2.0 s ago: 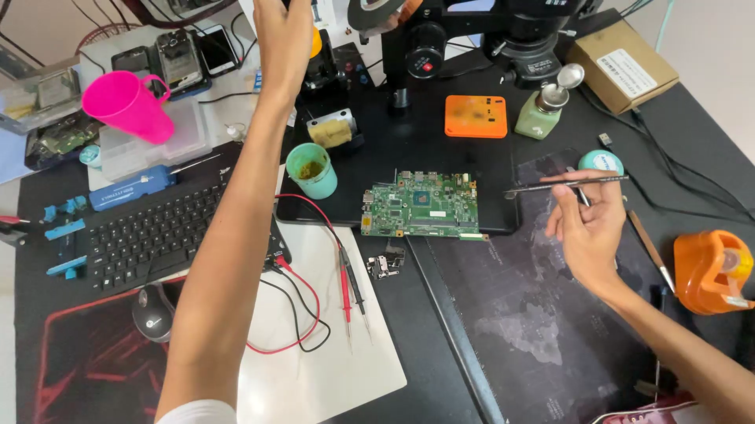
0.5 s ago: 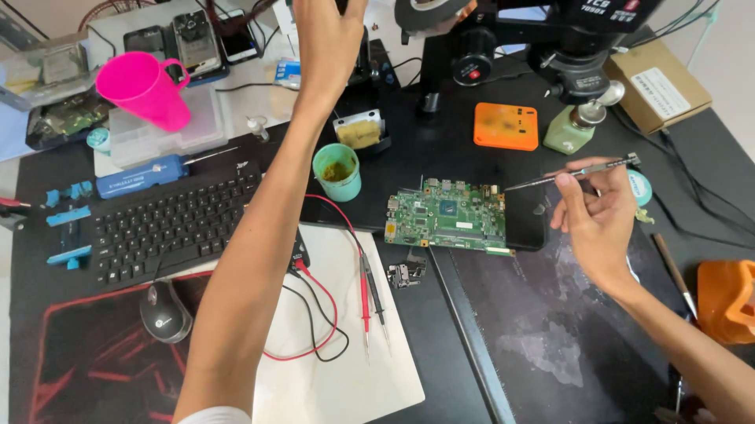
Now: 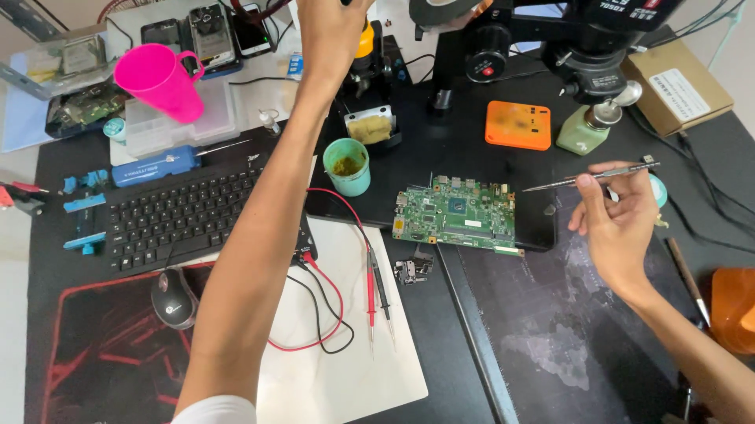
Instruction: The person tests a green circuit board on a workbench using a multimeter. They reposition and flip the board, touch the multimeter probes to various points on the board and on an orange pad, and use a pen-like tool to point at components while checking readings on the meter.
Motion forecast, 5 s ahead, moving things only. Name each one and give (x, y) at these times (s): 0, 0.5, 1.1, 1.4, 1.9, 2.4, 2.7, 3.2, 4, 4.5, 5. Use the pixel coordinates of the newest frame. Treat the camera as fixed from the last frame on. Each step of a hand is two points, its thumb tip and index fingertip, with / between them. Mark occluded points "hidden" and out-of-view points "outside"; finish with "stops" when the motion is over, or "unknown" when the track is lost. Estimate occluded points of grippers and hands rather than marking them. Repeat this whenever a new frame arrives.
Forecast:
metal tweezers: (592, 177) (561, 197) (535, 202) stops
black computer mouse: (173, 298) (173, 298) (173, 298) (144, 306) (146, 294) (146, 294) (150, 291) (153, 295) (185, 317) hidden hidden
small yellowish cotton wad: (662, 221) (662, 221) (662, 221) (662, 221) (662, 221) (662, 221) (662, 221) (662, 221) (662, 221) (662, 221) (676, 210)
left hand: outside (356, 38)/(340, 49) (257, 287)/(235, 267) (186, 306)/(143, 291) (187, 303)/(154, 280) (188, 302)/(156, 278) (191, 301)/(159, 276) (192, 300)/(157, 277) (438, 320)/(438, 297) (538, 324)/(547, 307) (533, 311)/(544, 298)
right hand: (583, 178)/(597, 170) (554, 199)/(553, 180) (516, 205)/(524, 190) (339, 331)/(327, 320) (276, 376)/(255, 363) (290, 370)/(267, 354) (324, 361)/(305, 343) (374, 345)/(362, 324) (529, 311)/(536, 303) (701, 240)/(698, 229) (703, 212)/(704, 203)

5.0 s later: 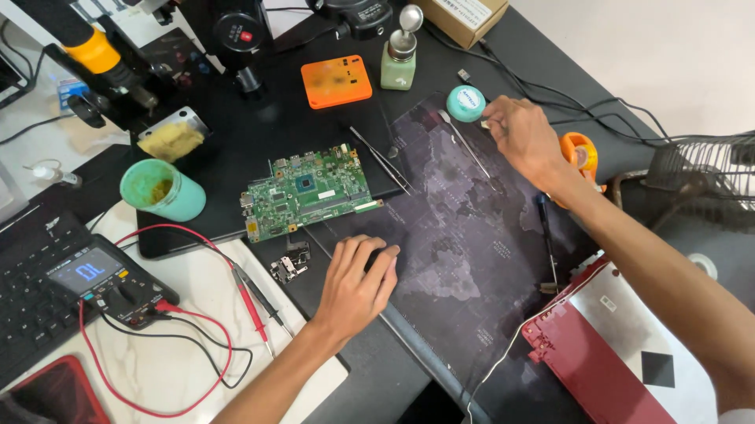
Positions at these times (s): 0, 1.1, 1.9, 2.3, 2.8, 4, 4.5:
small yellowish cotton wad: (485, 122) (415, 45) (412, 44) (412, 45) (409, 45) (359, 161) (361, 166)
left hand: (393, 264)/(396, 249) (387, 268)/(387, 249) (386, 270)/(386, 250) (386, 269)/(386, 251) (385, 269)/(386, 250) (267, 247)/(224, 190) (264, 245)/(220, 192)
right hand: (492, 121)/(490, 113) (413, 38)/(405, 38) (406, 46)/(404, 45) (406, 43)/(404, 44) (409, 41)/(406, 40) (345, 169)/(344, 162) (344, 174)/(344, 165)

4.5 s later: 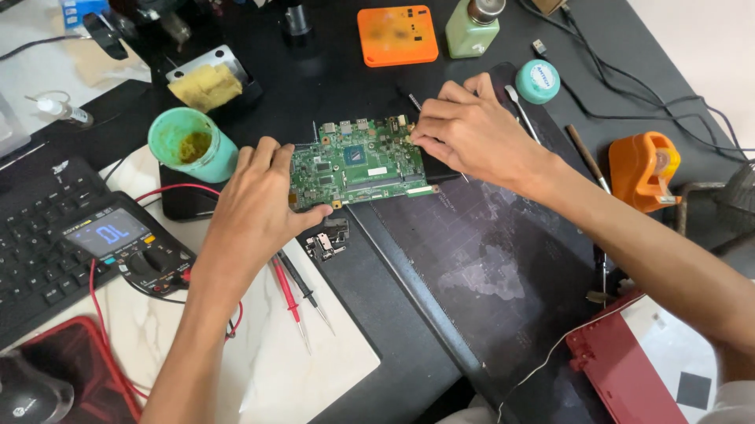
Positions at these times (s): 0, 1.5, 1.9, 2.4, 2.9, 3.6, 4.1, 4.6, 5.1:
small yellowish cotton wad: (412, 138) (405, 130) (411, 129) (414, 131) (401, 134) (420, 130) (453, 147) (420, 160) (420, 153)
right hand: (420, 147)/(420, 137) (409, 146)/(413, 138) (422, 137)/(423, 129) (425, 147)/(425, 137) (411, 144)/(415, 134) (431, 136)/(431, 128) (460, 138)/(458, 132) (427, 160)/(420, 150) (429, 167)/(426, 154)

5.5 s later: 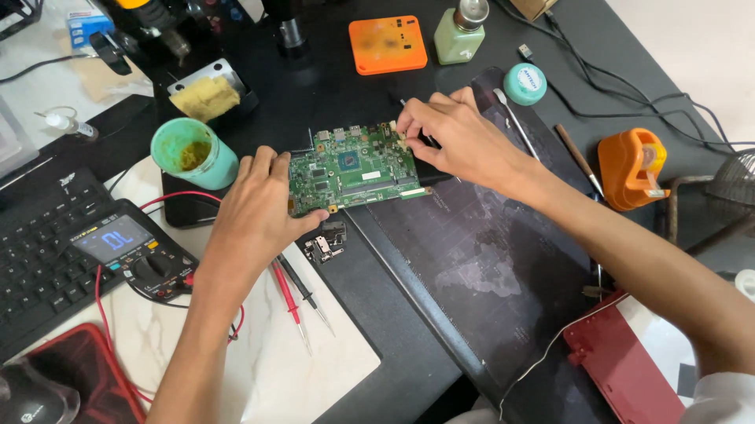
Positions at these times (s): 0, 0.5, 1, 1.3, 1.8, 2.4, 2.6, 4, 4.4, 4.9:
small yellowish cotton wad: (402, 140) (401, 140) (402, 136) (396, 140) (407, 140) (450, 137) stops
red multimeter probe: (287, 291) (287, 291) (287, 291) (287, 291) (287, 291) (287, 291) (287, 291) (347, 266) (423, 272) (357, 231)
black multimeter probe: (298, 283) (298, 283) (298, 283) (298, 283) (298, 283) (298, 283) (298, 283) (364, 290) (444, 296) (499, 221)
left hand: (322, 218)/(281, 156) (322, 219)/(281, 158) (320, 220)/(282, 160) (319, 222)/(280, 161) (314, 221)/(273, 163) (271, 227)/(220, 170) (158, 244)/(128, 229) (149, 359)/(140, 337) (423, 288)/(454, 263) (383, 230)/(386, 202)
right hand: (410, 150)/(407, 133) (407, 154)/(408, 139) (413, 151)/(408, 141) (406, 152)/(404, 143) (422, 146)/(425, 138) (328, 274)/(306, 260) (281, 308)/(254, 290) (356, 286)/(337, 283) (437, 292)/(433, 285) (490, 216)/(488, 211)

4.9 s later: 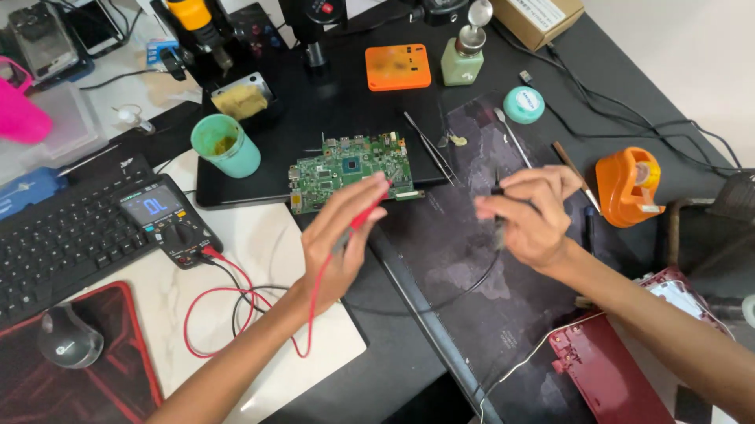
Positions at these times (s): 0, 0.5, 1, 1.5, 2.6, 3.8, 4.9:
red multimeter probe: (363, 214) (339, 177) (363, 143) (357, 138) (346, 145) (354, 150) (332, 142)
black multimeter probe: (499, 218) (488, 163) (458, 148) (515, 158) (472, 159) (458, 161) (465, 147)
left hand: (380, 211)/(382, 184) (360, 171)/(367, 160) (382, 144)/(386, 137) (372, 146)/(373, 141) (365, 141)/(365, 141) (375, 146)/(375, 144) (355, 140)/(356, 139)
right hand: (486, 210)/(482, 204) (460, 175)/(474, 168) (455, 164)/(456, 152) (486, 157)/(490, 169) (436, 151)/(436, 151) (432, 156)/(430, 155) (431, 142)/(430, 144)

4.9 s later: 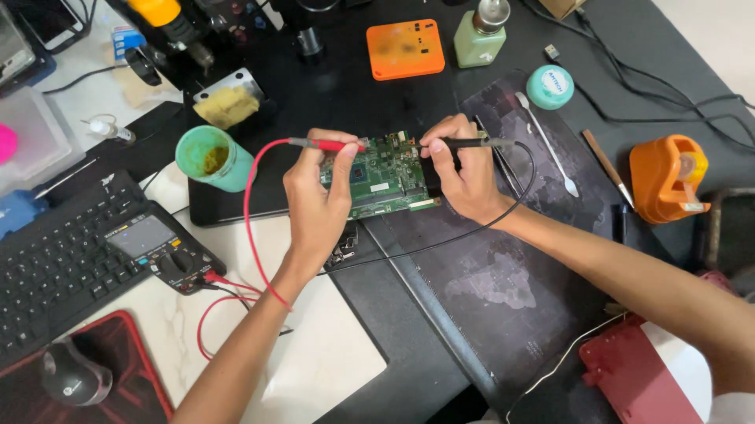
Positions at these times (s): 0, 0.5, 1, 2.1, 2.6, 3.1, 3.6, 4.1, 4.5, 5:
green circuit board: (362, 180) (362, 180) (362, 180) (310, 207) stops
red multimeter probe: (324, 145) (323, 146) (328, 151) (208, 262) (209, 260) stops
black multimeter probe: (470, 143) (453, 155) (450, 158) (322, 202) (365, 171) (352, 161) (347, 164) (345, 168) stops
left hand: (350, 144)/(351, 142) (346, 148)/(343, 147) (349, 151)/(348, 148) (228, 246)/(222, 238) (230, 242)/(227, 238) stops
right hand: (434, 140)/(432, 141) (416, 157)/(415, 155) (412, 160)/(411, 158) (314, 254)/(288, 189) (321, 184)/(318, 174) (314, 179)/(310, 171) (312, 181)/(314, 172) (313, 186)/(312, 179) stops

